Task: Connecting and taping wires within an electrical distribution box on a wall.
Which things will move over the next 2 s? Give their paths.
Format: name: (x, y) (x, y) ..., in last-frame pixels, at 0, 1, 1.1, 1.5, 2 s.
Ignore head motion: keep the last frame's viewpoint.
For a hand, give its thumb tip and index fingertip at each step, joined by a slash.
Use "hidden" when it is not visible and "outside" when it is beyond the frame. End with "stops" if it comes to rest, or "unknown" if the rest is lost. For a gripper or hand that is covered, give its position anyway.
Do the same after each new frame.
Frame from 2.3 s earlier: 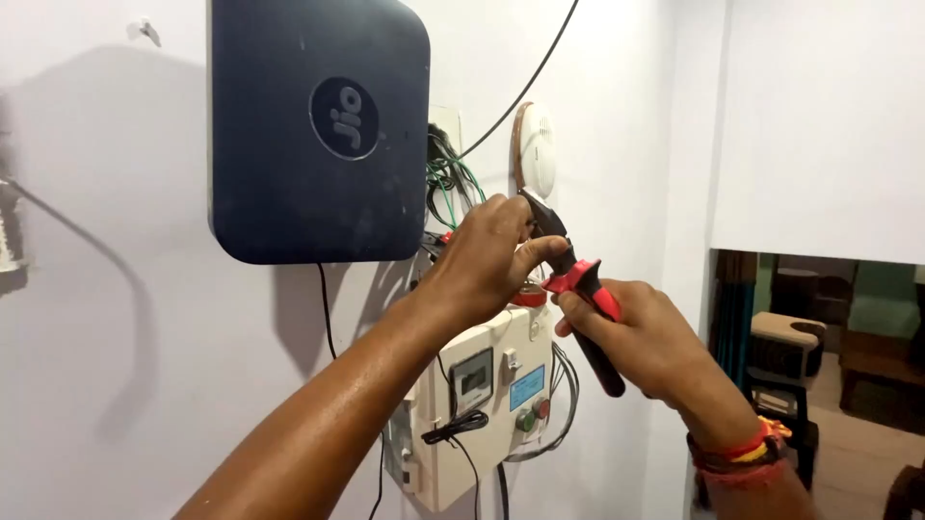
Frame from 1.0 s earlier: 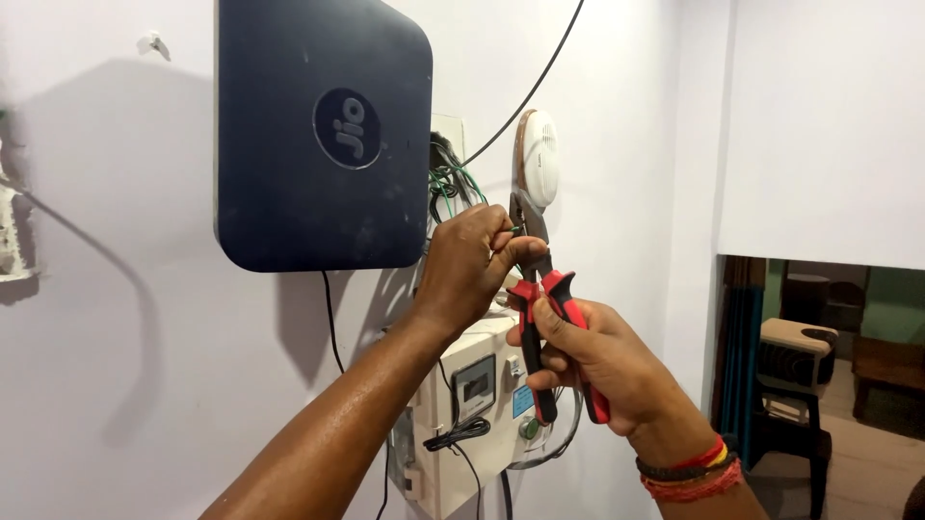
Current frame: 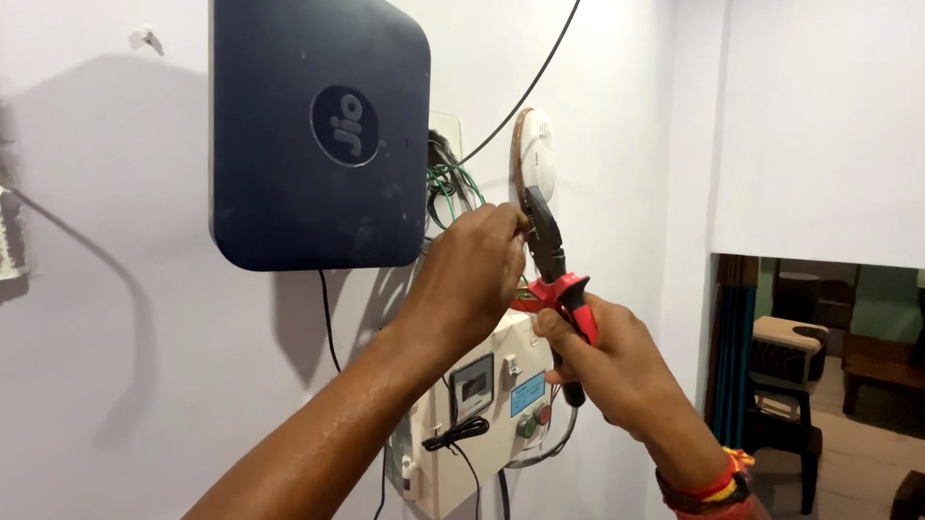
left hand: (520, 240)/(518, 233) (552, 251)/(499, 264) stops
right hand: (540, 313)/(538, 329) (544, 299)/(521, 341) (543, 299)/(520, 340) (539, 295)/(513, 334) (540, 291)/(514, 333)

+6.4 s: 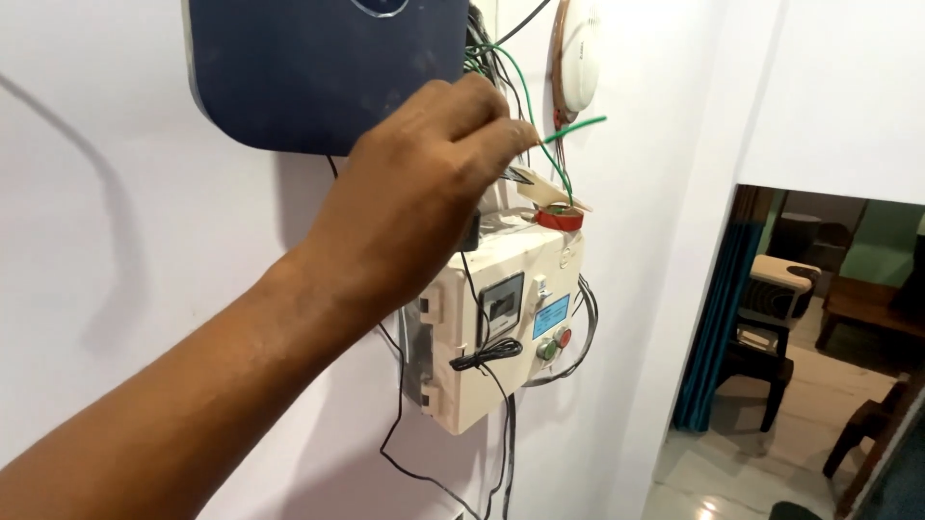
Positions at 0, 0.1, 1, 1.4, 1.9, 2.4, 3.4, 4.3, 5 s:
black power adapter: (471, 231) (467, 230) (437, 225) (446, 214) (448, 216) (479, 259) (435, 280) (410, 265) (402, 258)
green wire: (561, 133) (561, 150) (477, 186) (494, 157) (495, 164) (476, 172) (433, 184) (449, 156) (447, 136)
left hand: (490, 152)/(523, 136) (493, 168)/(524, 149) (447, 226)/(414, 193) (474, 243)/(435, 220) (472, 253)/(423, 190) (516, 300)/(459, 190) (431, 265)/(421, 217) (419, 230)/(434, 217) (411, 236)/(420, 205)

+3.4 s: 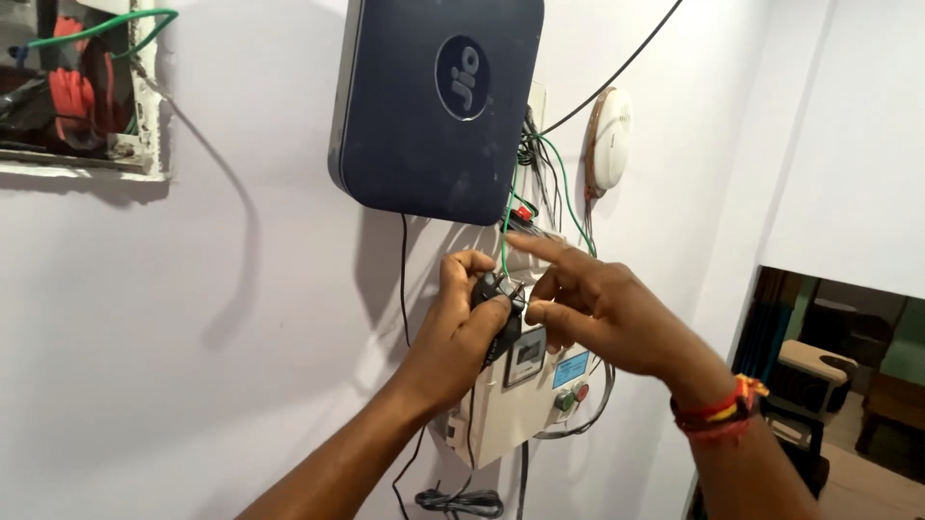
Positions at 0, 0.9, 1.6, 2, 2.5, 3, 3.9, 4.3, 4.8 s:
black power adapter: (499, 313) (483, 300) (476, 294) (473, 270) (498, 291) (504, 296) (502, 291) (505, 288) (496, 271)
green wire: (504, 243) (520, 225) (520, 211) (518, 192) (530, 187) (545, 198) (540, 200) (536, 202) (523, 204)
left hand: (498, 301)/(490, 266) (493, 275)/(502, 266) (486, 279)/(491, 257) (487, 271)/(477, 239) (507, 283)/(496, 261) (509, 276)/(503, 255) (508, 269)/(502, 251) (513, 268)/(506, 250) (511, 269)/(493, 242)
right hand: (533, 308)/(518, 233) (516, 276)/(514, 264) (515, 281)/(511, 263) (510, 253)/(509, 255) (523, 261)/(525, 261) (528, 276)/(527, 262) (529, 276)/(536, 264) (528, 277)/(536, 270) (521, 242)/(523, 253)

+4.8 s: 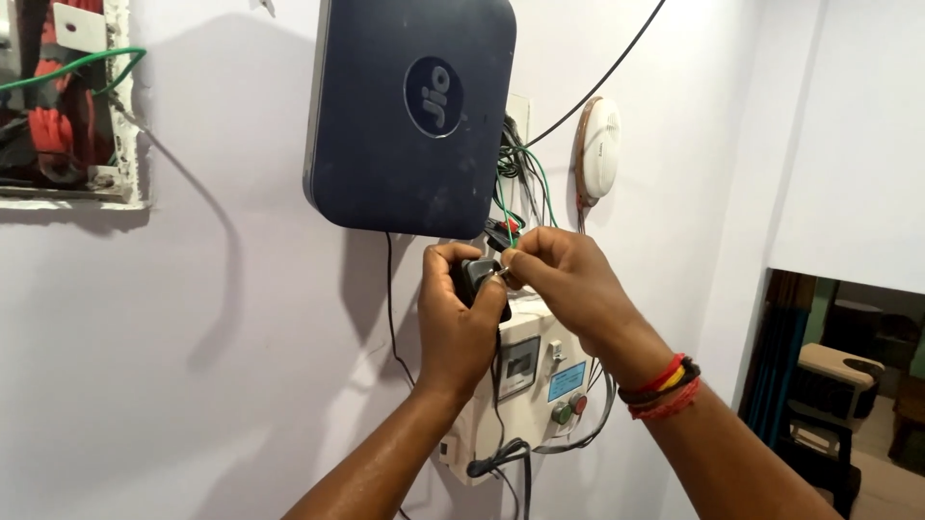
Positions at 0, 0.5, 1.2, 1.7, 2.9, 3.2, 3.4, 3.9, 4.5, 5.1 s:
black power adapter: (481, 286) (496, 303) (491, 290) (492, 306) (488, 305) (489, 304) (491, 304) (501, 303) (511, 310) (486, 299)
green wire: (506, 217) (531, 218) (519, 212) (538, 211) (526, 217) (520, 215) (517, 219) (524, 226) (542, 232) (519, 268)
left hand: (496, 284)/(477, 257) (499, 284)/(489, 263) (503, 292)/(488, 266) (486, 278)/(485, 261) (485, 289)/(490, 259) (493, 305)/(494, 268) (497, 313)/(497, 270) (502, 310)/(510, 269) (528, 349)/(510, 260) (500, 289)/(480, 268)
right hand: (506, 256)/(509, 267) (530, 273)/(521, 256) (526, 279)/(528, 297) (513, 279)/(511, 272) (519, 273)/(519, 270) (512, 273)/(517, 268) (518, 275)/(519, 269) (524, 281)/(526, 274) (536, 280)/(526, 270) (534, 279)/(526, 265)

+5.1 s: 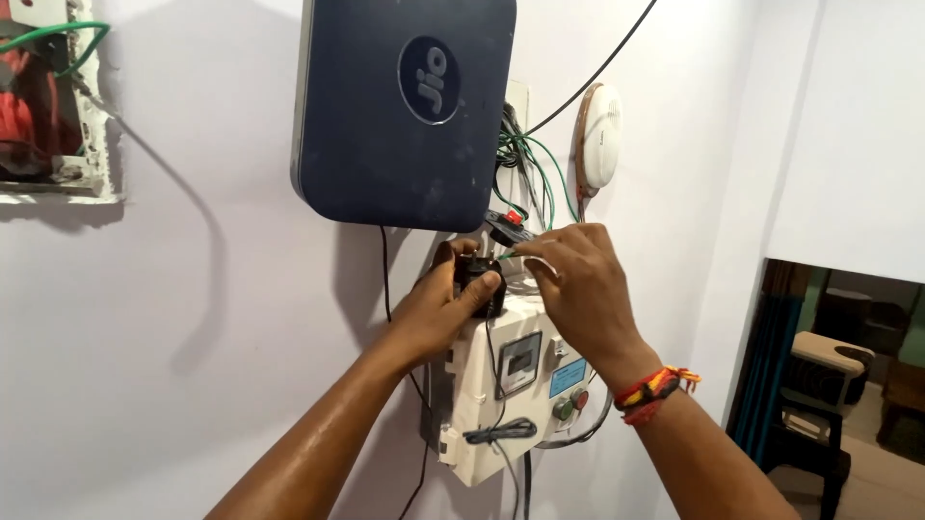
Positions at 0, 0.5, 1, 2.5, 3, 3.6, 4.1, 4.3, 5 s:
black power adapter: (481, 285) (478, 286) (480, 282) (488, 304) (488, 304) (488, 304) (484, 295) (483, 292) (479, 284)
green wire: (515, 251) (539, 246) stops
green wire: (561, 176) (561, 176) (554, 201) (541, 137) (533, 116) (515, 106) (516, 126) (503, 134) (520, 203)
left hand: (495, 274)/(475, 254) (489, 280)/(465, 257) (472, 288)/(455, 257) (583, 210)/(589, 226) (540, 158)/(547, 179) (569, 169)/(580, 180) (566, 193)/(578, 192) (555, 207)/(563, 193) (485, 277)/(459, 251)
right hand: (530, 264)/(522, 250) (620, 247)/(624, 233) (598, 244)/(586, 250) (614, 225)/(591, 236) (669, 202)/(641, 210) (616, 193)/(614, 172) (602, 214)/(611, 196) (585, 218)/(590, 210) (581, 258)/(578, 255)

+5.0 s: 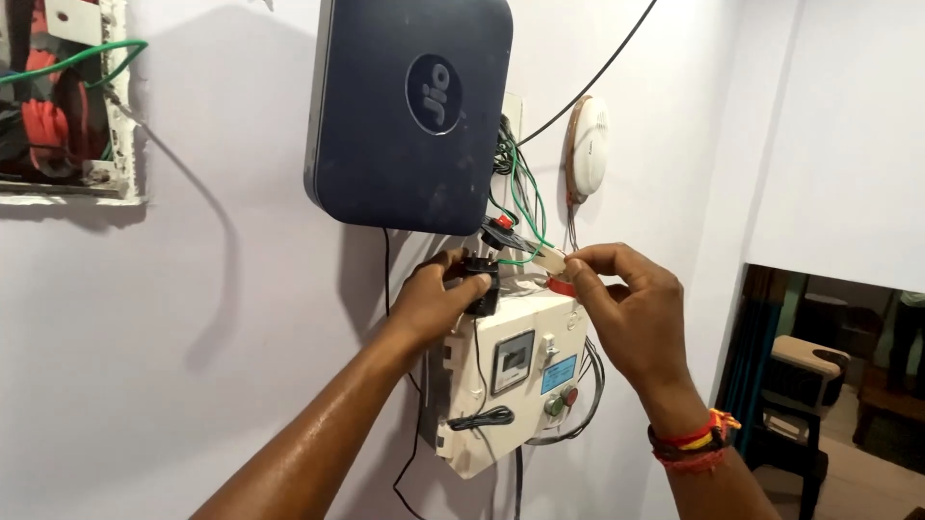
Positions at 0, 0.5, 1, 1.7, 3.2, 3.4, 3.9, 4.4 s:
black power adapter: (480, 286) (487, 284) (525, 276) (522, 276) (510, 282) (512, 278) (538, 263) (546, 260)
green wire: (526, 217) (528, 224) (524, 216) (530, 214) (530, 182) (535, 183) (545, 184) (549, 179)
left hand: (485, 280)/(459, 255) (528, 309)/(476, 255) (538, 282)/(510, 239) (547, 282)/(518, 237) (532, 287)/(527, 258) (534, 278)/(525, 249) (545, 251)/(535, 230) (541, 239)/(540, 230)
right hand: (573, 263)/(571, 260) (569, 265)/(566, 265) (564, 265)/(559, 267) (569, 261)/(565, 257) (540, 284)/(522, 234) (539, 281)/(534, 244) (547, 250)/(547, 234) (551, 230)/(550, 224)

